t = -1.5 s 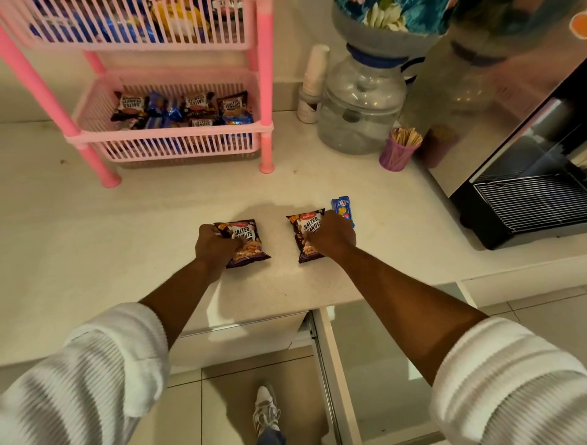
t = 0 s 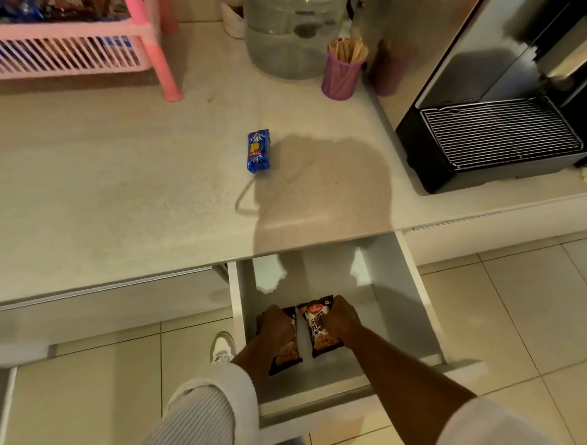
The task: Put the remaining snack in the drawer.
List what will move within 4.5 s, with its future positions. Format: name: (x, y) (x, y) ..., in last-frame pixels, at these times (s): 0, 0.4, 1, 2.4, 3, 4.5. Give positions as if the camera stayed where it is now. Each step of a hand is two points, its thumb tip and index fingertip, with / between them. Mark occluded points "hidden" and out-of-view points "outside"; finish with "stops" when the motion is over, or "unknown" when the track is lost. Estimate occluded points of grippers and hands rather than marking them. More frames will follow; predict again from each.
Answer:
dark salted peanuts packet: (283, 341) (277, 339) (276, 354) (270, 348) stops
dark salted peanuts packet: (320, 326) (317, 334) (313, 339) stops
small blue snack packet: (259, 150) (259, 150) (259, 150) (256, 156) (327, 300) (338, 330)
left hand: (284, 323)/(281, 318) (283, 333)/(276, 324) (290, 311)/(285, 302) (221, 215)/(214, 182) (220, 214)/(213, 184) (228, 234)/(217, 205)
right hand: (316, 320)/(330, 308) (318, 326)/(328, 317) (312, 307)/(315, 306) (249, 151)/(271, 151) (328, 296)/(331, 304) (334, 324)/(336, 309)

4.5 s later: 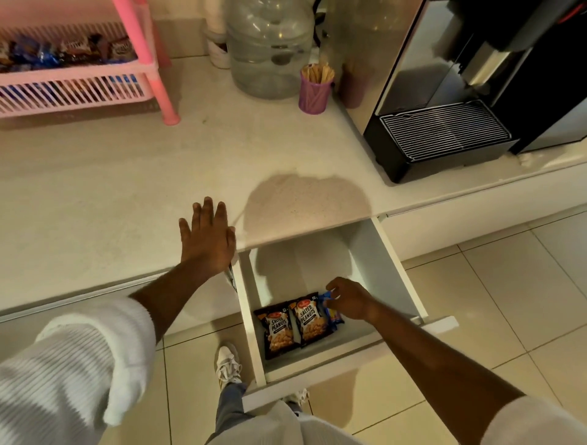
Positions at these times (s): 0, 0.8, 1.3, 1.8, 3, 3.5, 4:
white drawer: (328, 301) (328, 293) (326, 290) (323, 276) (313, 249) (308, 250) (304, 252)
left hand: (230, 229)/(218, 207) (332, 390)/(327, 359) (327, 375)/(320, 353) (309, 332)/(308, 319) (271, 254)/(259, 219) (263, 249)/(261, 220) (251, 265)/(256, 236)
right hand: (327, 303)/(328, 291) (366, 367)/(355, 347) (361, 355)/(353, 337) (349, 319)/(345, 307) (324, 243)/(322, 212) (321, 241)/(321, 219) (326, 226)/(323, 222)

